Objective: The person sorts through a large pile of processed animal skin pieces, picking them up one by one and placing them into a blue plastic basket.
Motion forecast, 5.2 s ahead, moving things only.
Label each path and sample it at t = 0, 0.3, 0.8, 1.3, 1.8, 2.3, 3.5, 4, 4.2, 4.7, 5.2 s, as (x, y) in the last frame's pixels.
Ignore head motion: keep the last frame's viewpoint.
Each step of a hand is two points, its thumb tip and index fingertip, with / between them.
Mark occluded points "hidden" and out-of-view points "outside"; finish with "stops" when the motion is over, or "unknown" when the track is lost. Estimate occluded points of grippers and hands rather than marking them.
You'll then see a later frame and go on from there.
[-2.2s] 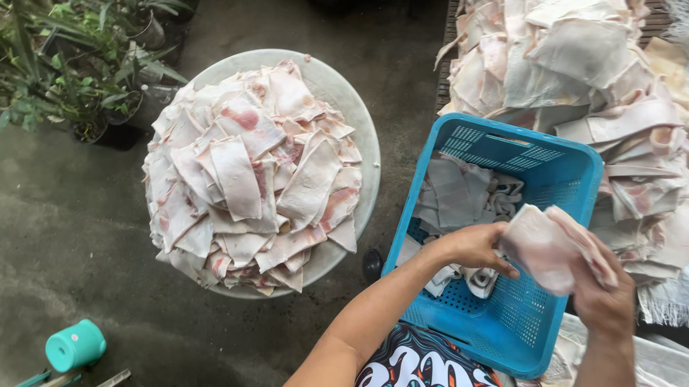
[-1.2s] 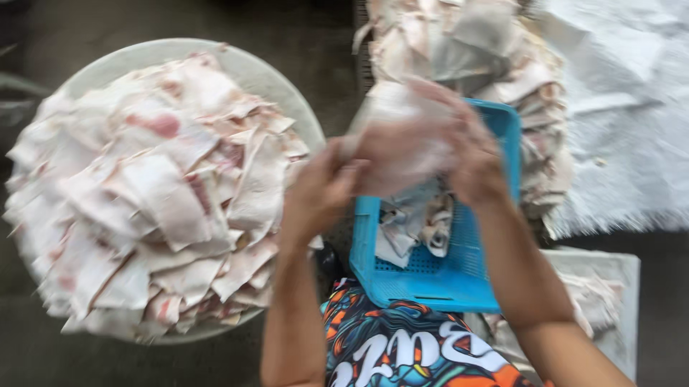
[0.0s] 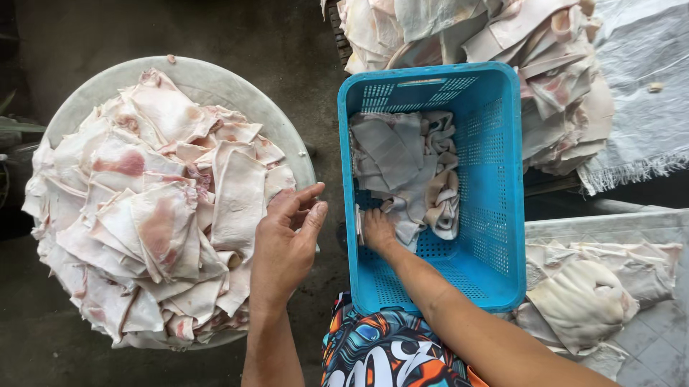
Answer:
stack of pale square skin pieces: (360, 226) (359, 250) (376, 245) (480, 182) (489, 194) (401, 183) (115, 217) stops
bunch of whitish skin pieces: hidden hidden hidden hidden hidden hidden (371, 136) (364, 148) (370, 169) (376, 155) (354, 165)
left hand: (322, 209)/(320, 187) (320, 214)/(316, 195) (362, 207)/(363, 189) (454, 224)/(448, 197) (471, 245)/(449, 180) (361, 235)/(357, 202) (321, 187)/(323, 165) (390, 191)/(383, 182) (381, 185)/(373, 189) (381, 172)/(380, 163) (357, 179)/(359, 168)
right hand: (368, 232)/(369, 216) (364, 242)/(366, 230) (388, 248)/(384, 243) (482, 192)/(479, 170) (504, 196)/(490, 171) (404, 196)/(389, 162) (375, 141)/(393, 129) (368, 166)/(384, 156) (371, 195)/(369, 191) (383, 222)/(377, 214) (392, 215)/(393, 211)

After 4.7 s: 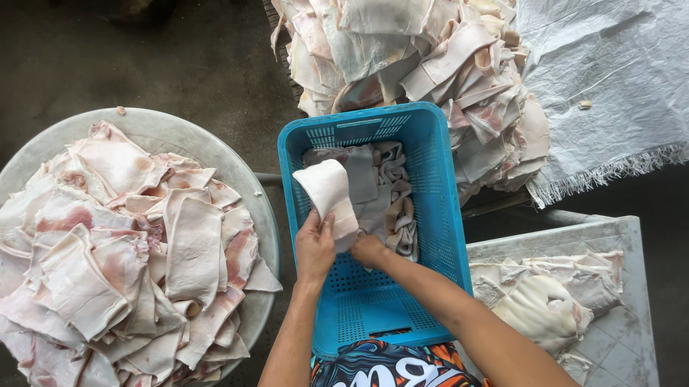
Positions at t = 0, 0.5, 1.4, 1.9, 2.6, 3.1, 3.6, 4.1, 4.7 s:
bunch of whitish skin pieces: (328, 199) (309, 204) (445, 240) (427, 247) (190, 189) (116, 245) (51, 295) stops
broad skin pieces with a red spot: hidden hidden hidden hidden hidden (320, 198) (352, 183) (344, 178) (372, 224)
left hand: (331, 217)/(332, 206) (309, 226)/(312, 213) (419, 265)/(426, 245) (412, 247)/(415, 218) (116, 287)/(78, 259) (43, 288)/(31, 279) (261, 232)/(265, 219) (348, 225)/(332, 194) (367, 243)/(367, 244)
right hand: (355, 251)/(349, 244) (364, 242)/(365, 238) (471, 215)/(469, 208) (444, 239)/(429, 221) (164, 268)/(157, 218) (189, 280)/(178, 264) (368, 179)/(383, 167) (357, 193)/(356, 186) (369, 187)/(375, 176)

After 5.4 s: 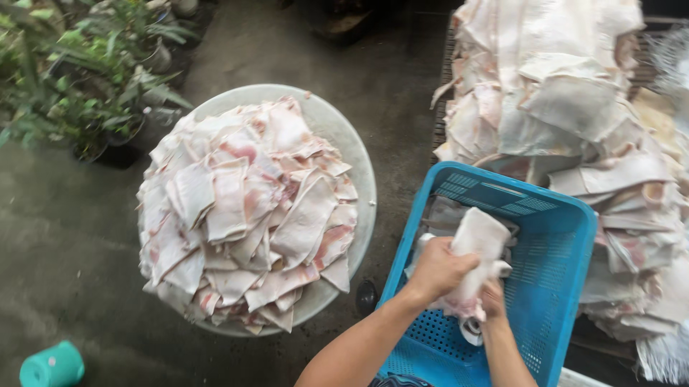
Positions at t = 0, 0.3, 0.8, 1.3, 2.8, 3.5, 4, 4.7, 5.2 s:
broad skin pieces with a red spot: (474, 258) (510, 305) (489, 304) (420, 255) (230, 182) stops
bunch of folded pale skin pieces: hidden hidden hidden hidden (461, 246) (461, 252) (485, 269) (435, 266) (495, 279)
left hand: (473, 261)/(474, 259) (493, 292)/(485, 282) (474, 292)/(477, 282) (382, 256)/(391, 241) (435, 232)/(441, 226) (465, 277)/(450, 250) (498, 290)/(498, 283) (436, 277)/(437, 265) (490, 295)/(501, 287)
right hand: (474, 277)/(460, 266) (519, 327)/(491, 296) (550, 325)/(507, 282) (446, 275)/(439, 250) (466, 246)/(483, 243) (461, 263)/(461, 264) (475, 264)/(466, 268) (496, 236)/(497, 232) (491, 307)/(503, 293)

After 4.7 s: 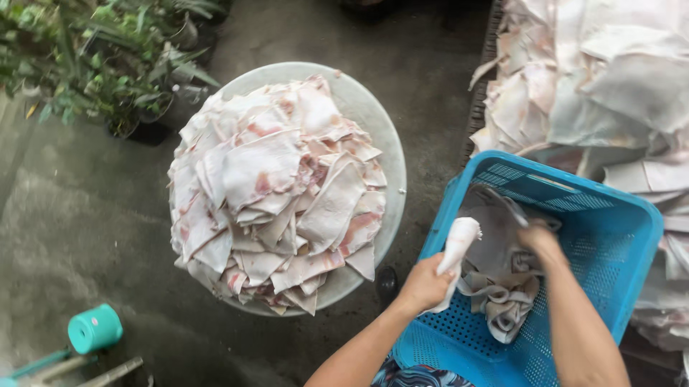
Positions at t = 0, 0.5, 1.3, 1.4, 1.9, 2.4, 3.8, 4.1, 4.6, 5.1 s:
bunch of folded pale skin pieces: (454, 258) (519, 274) (517, 303) (506, 296) (176, 226) (214, 217) hidden hidden hidden hidden
bunch of ragged pale skin pieces: hidden hidden hidden hidden hidden hidden (485, 288) (466, 283) (521, 253) (567, 270)
left hand: (456, 269)/(457, 256) (513, 290)/(525, 282) (498, 296)/(516, 274) (474, 286)/(493, 260) (138, 241)/(144, 227) (234, 230)/(228, 219) (488, 276)/(507, 251) (467, 285)/(467, 279) (518, 266)/(521, 257) (542, 276)/(534, 259)
right hand: (524, 227)/(525, 223) (513, 303)/(527, 288) (552, 306)/(544, 275) (532, 298)/(534, 272) (200, 237)/(203, 233) (223, 225)/(227, 200) (486, 276)/(482, 277) (502, 238)/(522, 226) (510, 257)/(503, 245) (616, 285)/(582, 239)

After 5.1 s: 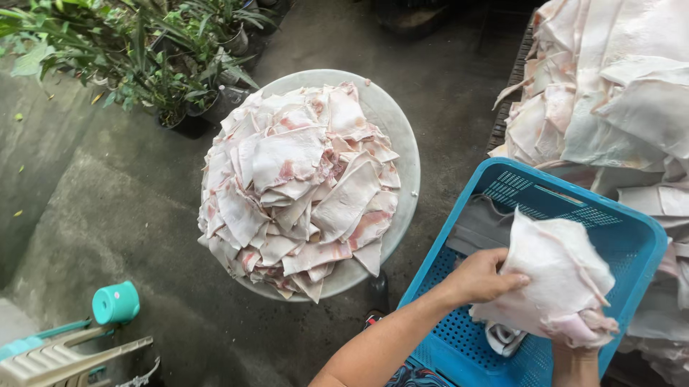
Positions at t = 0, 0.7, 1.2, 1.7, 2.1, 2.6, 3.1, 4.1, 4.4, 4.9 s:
bunch of ragged pale skin pieces: (551, 279) (298, 150) (232, 119) hidden hidden hidden hidden hidden hidden hidden
bunch of wide smooth skin pieces: hidden hidden hidden (529, 235) (529, 235) (541, 229) (651, 252) (584, 305) (584, 301) (633, 299)
left hand: (527, 280)/(523, 266) (268, 146)/(271, 131) (227, 130)/(206, 109) (311, 131)/(309, 124) (404, 167)/(413, 165) (513, 209)/(518, 209) (566, 250)/(568, 233) (588, 316)/(591, 290) (577, 300)/(575, 273) (598, 268)/(604, 275)
right hand: (593, 297)/(569, 256) (333, 143)/(333, 138) (256, 125)/(264, 116) (418, 207)/(414, 197) (530, 262)/(527, 260) (535, 237)/(531, 243) (620, 269)/(618, 276) (620, 317)/(618, 325) (616, 318)/(613, 335) (658, 335)/(682, 296)

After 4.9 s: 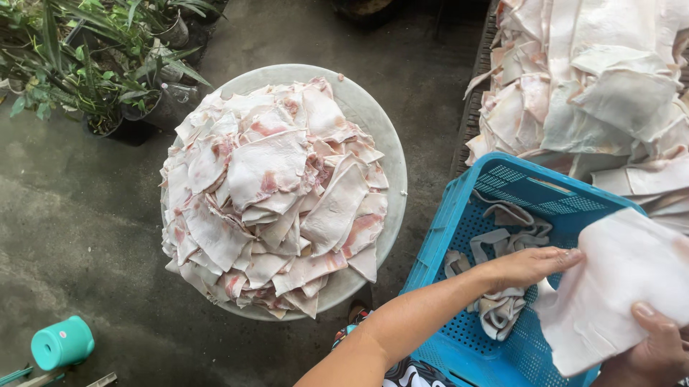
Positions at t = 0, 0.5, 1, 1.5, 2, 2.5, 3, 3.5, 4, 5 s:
bunch of wide smooth skin pieces: (614, 290) (427, 227) (237, 169) (295, 151) hidden hidden hidden hidden hidden hidden
bunch of narrow skin strips: hidden hidden (512, 276) (512, 276) (501, 270) (511, 269) (540, 271) (599, 290) (640, 288) (675, 175)
left hand: (573, 257)/(575, 258) (400, 201)/(406, 190) (233, 188)/(223, 175) (484, 200)/(489, 183) (469, 256)/(454, 242) (512, 259)/(490, 236) (532, 251)/(523, 260) (590, 262)/(573, 271) (635, 264)/(623, 246) (583, 204)/(577, 199)
right hand: (636, 317)/(647, 277) (497, 229)/(493, 215) (257, 191)/(263, 157) (536, 236)/(531, 225) (502, 273)/(513, 277) (497, 271)/(511, 262) (530, 271)/(523, 253) (588, 283)/(577, 273) (662, 296)/(645, 274) (619, 218)/(600, 208)

